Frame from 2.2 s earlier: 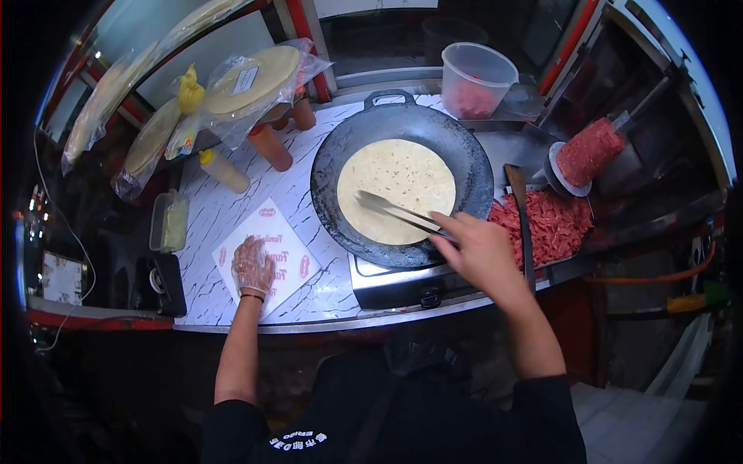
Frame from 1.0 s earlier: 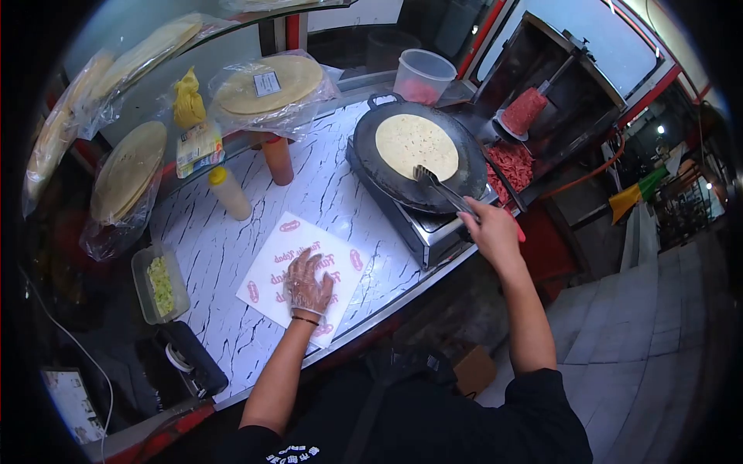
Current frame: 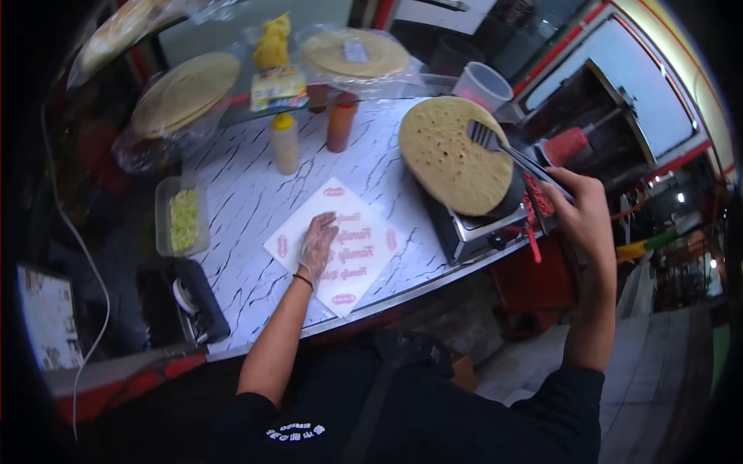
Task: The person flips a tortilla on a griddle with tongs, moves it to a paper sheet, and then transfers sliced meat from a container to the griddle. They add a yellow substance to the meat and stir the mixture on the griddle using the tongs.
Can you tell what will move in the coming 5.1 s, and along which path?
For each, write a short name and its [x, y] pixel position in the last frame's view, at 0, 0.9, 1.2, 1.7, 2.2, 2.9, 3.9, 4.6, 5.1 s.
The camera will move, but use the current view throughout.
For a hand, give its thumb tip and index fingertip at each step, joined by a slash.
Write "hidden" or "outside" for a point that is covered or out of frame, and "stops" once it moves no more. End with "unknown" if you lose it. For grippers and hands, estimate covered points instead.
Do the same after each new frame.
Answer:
metal tongs with black handles: [519, 158] [479, 223] [558, 208] [584, 229] [576, 142] [542, 111] [521, 129] [539, 178] [561, 207]
round toasted tortilla: [455, 155] [364, 238] stops
clear plastic meat tub: [482, 89] [482, 89] [482, 89] [485, 92] [536, 92] [527, 94] [514, 84] [473, 53] [453, 87]
portion of sliced red meat: hidden hidden hidden hidden [505, 84] [489, 88] [482, 165] stops
left hand: [337, 226]/[330, 210] [353, 202]/[351, 183] [487, 91]/[478, 87] [467, 70]/[458, 69] [528, 52]/[520, 49] [514, 49]/[511, 46] [495, 40]/[492, 36] [447, 36]/[435, 30] [435, 78]/[428, 73]
right hand: [546, 181]/[548, 167] [495, 245]/[497, 223] [562, 230]/[569, 215] [585, 248]/[587, 248] [586, 171]/[591, 165] [548, 127]/[552, 132] [532, 147]/[535, 145] [548, 202]/[550, 187] [570, 229]/[574, 217]

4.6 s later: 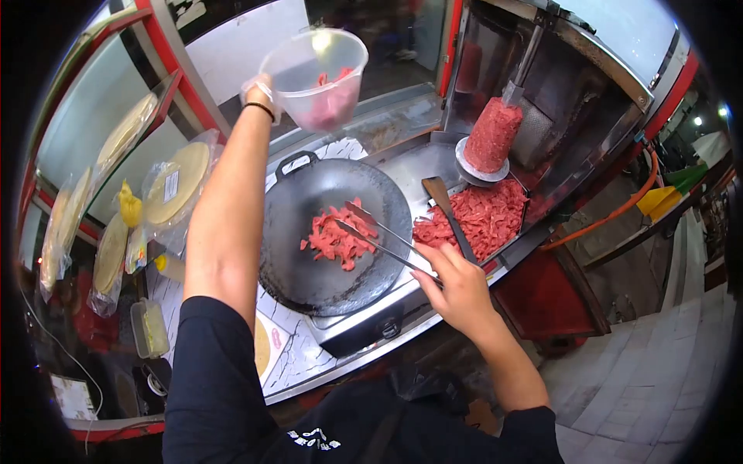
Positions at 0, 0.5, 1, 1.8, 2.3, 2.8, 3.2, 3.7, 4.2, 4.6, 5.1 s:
metal tongs with black handles: [389, 241] [486, 252] [372, 238] [318, 353] [315, 307] [346, 265] [340, 265] [327, 265] [334, 272] [305, 271] [349, 278]
clear plastic meat tub: [316, 81] [363, 115] [369, 112] stops
yellow margarine bag: [130, 205] [130, 205] [130, 205] [148, 192] [143, 250] [271, 254] [281, 260] [265, 265] [254, 268] [260, 267] [225, 283]
left hand: [277, 84]/[267, 84] [337, 115]/[330, 113] [279, 140]/[280, 131] [145, 186]/[138, 180] [138, 243]/[137, 227] [265, 247]/[268, 238] [271, 258]/[274, 245] [255, 261]/[260, 249] [245, 266]/[248, 253] [250, 266]/[254, 252] [229, 275]/[235, 253]
right hand: [416, 273]/[419, 246] [508, 284]/[514, 260] [408, 261]/[405, 239] [335, 389]/[344, 371] [336, 355]/[338, 330] [365, 320]/[362, 294] [361, 318]/[355, 295] [345, 317]/[340, 293] [351, 319]/[348, 296] [327, 330]/[319, 307] [364, 326]/[361, 303]

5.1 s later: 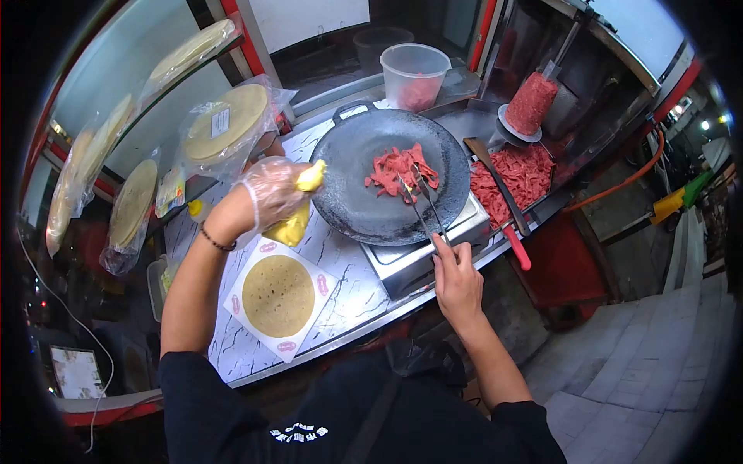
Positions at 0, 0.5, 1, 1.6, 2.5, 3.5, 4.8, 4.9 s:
metal tongs with black handles: [424, 208] [434, 217] [439, 176] [418, 193] [371, 178] [414, 154] [444, 136] [444, 146]
yellow margarine bag: [295, 209] [193, 229] [126, 192] [163, 151] stops
portion of sliced red meat: [402, 171] [401, 172] [400, 161] [390, 162] [378, 166] [397, 173] [408, 165] [408, 166]
left hand: [309, 195]/[316, 174] [191, 203]/[196, 199] [110, 174]/[122, 172] [162, 146]/[148, 146] [233, 353]/[238, 348] [298, 389]/[304, 393] [318, 396]/[318, 393] [312, 398]/[312, 395]
right hand: [435, 254]/[435, 231] [451, 254]/[459, 231] [452, 194]/[454, 175] [435, 210]/[436, 195] [382, 198]/[387, 179] [437, 167]/[438, 152] [469, 154]/[466, 141] [464, 157]/[464, 143]

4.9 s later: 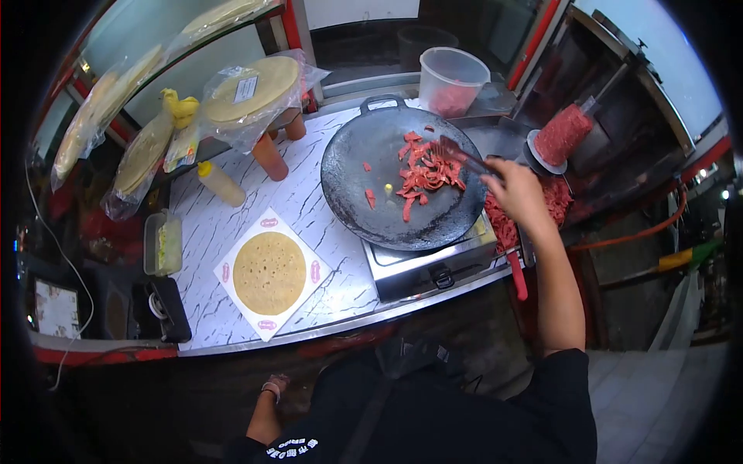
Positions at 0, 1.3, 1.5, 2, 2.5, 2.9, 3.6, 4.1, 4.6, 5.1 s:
metal tongs with black handles: [467, 159] [469, 190] [444, 198] [440, 160] [446, 165] [436, 150] [399, 195] [455, 148] [437, 199] [467, 171]
portion of sliced red meat: [426, 171] [391, 176] [390, 176] [408, 179] [405, 160] [396, 163] [399, 171] [424, 171] [428, 170] [407, 166]
left hand: [283, 380]/[283, 377] [264, 372]/[263, 366] [265, 368]/[264, 368] [266, 362]/[270, 363] [261, 377]/[261, 376] [255, 364]/[255, 359] [265, 374]/[264, 370] [277, 363]/[280, 363] [287, 371]/[287, 371] [288, 366]/[289, 365]
right hand: [485, 174]/[488, 160] [477, 207]/[486, 193] [461, 218]/[467, 200] [459, 179]/[462, 164] [469, 193]/[475, 174] [455, 165]/[461, 150] [425, 213]/[430, 196] [480, 163]/[478, 148] [464, 215]/[462, 197] [484, 186]/[486, 171]

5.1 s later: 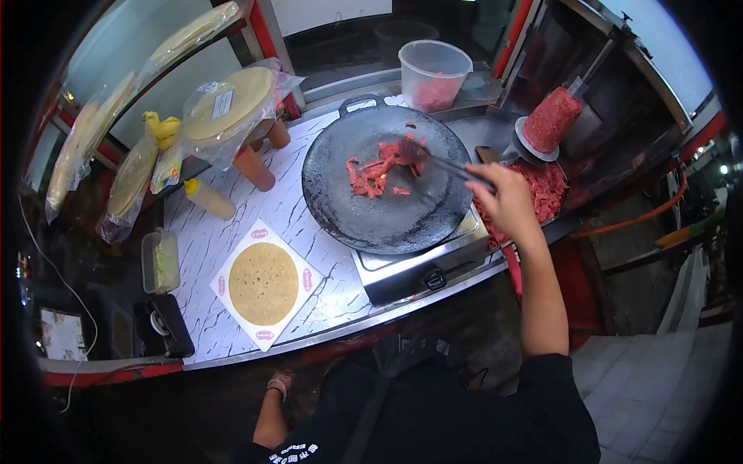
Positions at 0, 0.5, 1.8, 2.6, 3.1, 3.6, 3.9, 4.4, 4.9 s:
metal tongs with black handles: [448, 167] [418, 185] [442, 162] [393, 154] [413, 210] [424, 150] [404, 159] [402, 143] [388, 208]
portion of sliced red meat: [385, 167] [378, 166] [403, 160] [369, 175] [372, 164] [366, 154] [380, 158] [379, 167] [397, 172]
left hand: [293, 373]/[294, 371] [274, 389]/[273, 383] [289, 369]/[290, 370] [268, 382]/[267, 370] [261, 382]/[260, 374] [272, 376]/[268, 370] [277, 372]/[279, 372] [283, 374]/[286, 372] [276, 374]/[276, 373]
right hand: [468, 182]/[470, 166] [433, 207]/[441, 187] [464, 173]/[466, 160] [410, 177]/[422, 159] [433, 236]/[443, 216] [442, 162]/[452, 148] [429, 170]/[434, 156] [422, 154]/[430, 140] [412, 228]/[420, 210]

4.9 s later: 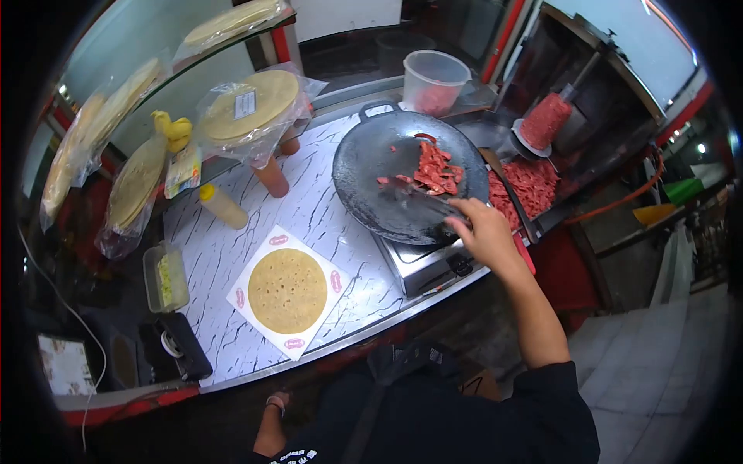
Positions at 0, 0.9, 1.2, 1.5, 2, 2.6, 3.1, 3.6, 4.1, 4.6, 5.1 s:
metal tongs with black handles: [426, 202] [432, 181] [480, 201] [448, 200] [456, 159] [487, 195] [467, 156] [476, 175] [446, 134] [454, 196] [462, 157]
portion of sliced red meat: [433, 169] [403, 171] [418, 166] [418, 161] [418, 168] [442, 163] [437, 157] [429, 161] [433, 172] [420, 170] [410, 163]
left hand: [293, 387]/[292, 387] [271, 387]/[274, 388] [267, 396]/[267, 393] [267, 386]/[267, 381] [287, 410]/[283, 402] [328, 372]/[330, 373] [342, 392]/[337, 389] [344, 381]/[340, 383] [343, 385]/[341, 386] [327, 392]/[329, 388] [298, 386]/[298, 381]
right hand: [451, 218]/[454, 202] [445, 201]/[457, 185] [487, 215]/[494, 204] [466, 216]/[474, 205] [474, 173]/[481, 162] [510, 204]/[506, 189] [484, 161]/[480, 150] [496, 181]/[493, 167] [468, 137]/[467, 125] [479, 197]/[478, 185] [482, 174]/[484, 161]

